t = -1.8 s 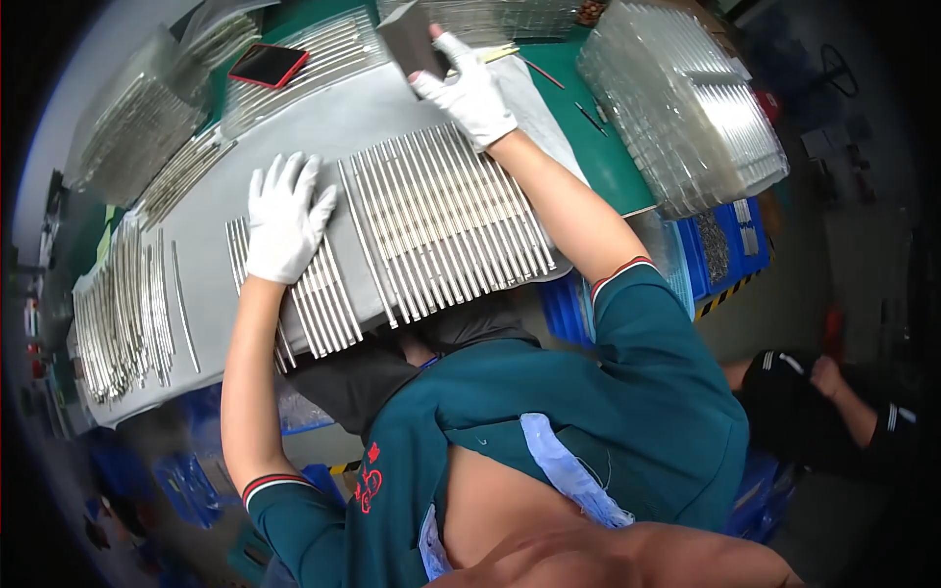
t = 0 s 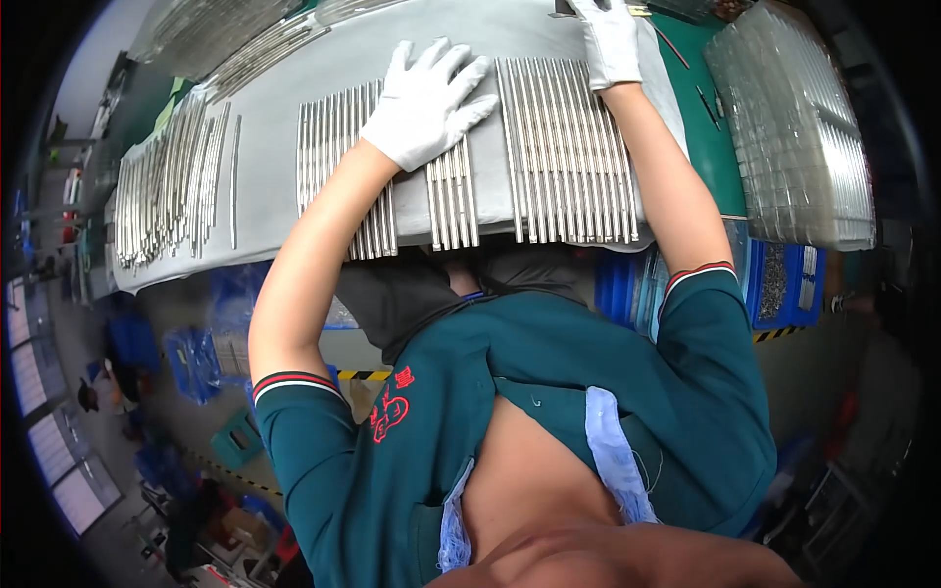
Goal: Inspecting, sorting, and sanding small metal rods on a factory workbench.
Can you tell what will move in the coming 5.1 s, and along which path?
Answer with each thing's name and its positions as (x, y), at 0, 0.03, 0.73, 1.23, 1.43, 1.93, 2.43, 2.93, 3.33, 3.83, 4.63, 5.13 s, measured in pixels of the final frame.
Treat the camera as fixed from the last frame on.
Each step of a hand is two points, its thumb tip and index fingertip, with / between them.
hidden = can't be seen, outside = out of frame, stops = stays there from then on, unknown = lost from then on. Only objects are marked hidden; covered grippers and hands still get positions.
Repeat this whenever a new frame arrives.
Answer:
dark gray sanding block: (568, 6) (562, 7) hidden hidden hidden hidden outside outside outside outside (568, 1) (560, 4)
row of shiny metal rods: (463, 159) (461, 161) (466, 164) (495, 175) (475, 168) (445, 156) (439, 160) (451, 160) (442, 157) (443, 159) (457, 150) (461, 156)
left hand: (488, 103)/(486, 61) (492, 104)/(492, 63) (530, 101)/(526, 58) (558, 115)/(565, 75) (535, 113)/(540, 71) (556, 185)/(562, 140) (560, 264)/(554, 189) (602, 270)/(607, 190) (561, 272)/(554, 189) (518, 252)/(501, 168) (512, 249)/(482, 165) unknown
right hand: (566, 10)/outside (562, 5)/outside (581, 5)/outside outside outside outside (587, 4)/outside (583, 3)/outside (583, 6)/outside (579, 7)/outside outside outside

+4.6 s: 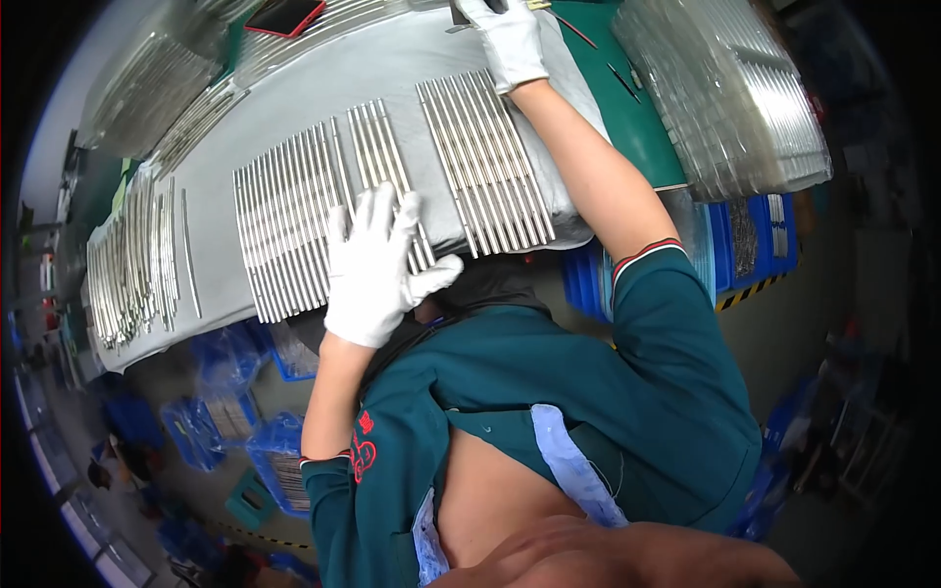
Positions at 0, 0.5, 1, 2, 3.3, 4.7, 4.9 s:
dark gray sanding block: (463, 12) (456, 17) (466, 12) outside (402, 76) (339, 151) (400, 129)
row of shiny metal rods: (382, 184) (389, 188) (394, 192) (387, 189) (394, 190) (378, 203) (373, 200)
right hand: outside outside outside outside (424, 100)/(408, 41) (392, 161)/(351, 151) (444, 150)/(407, 132)

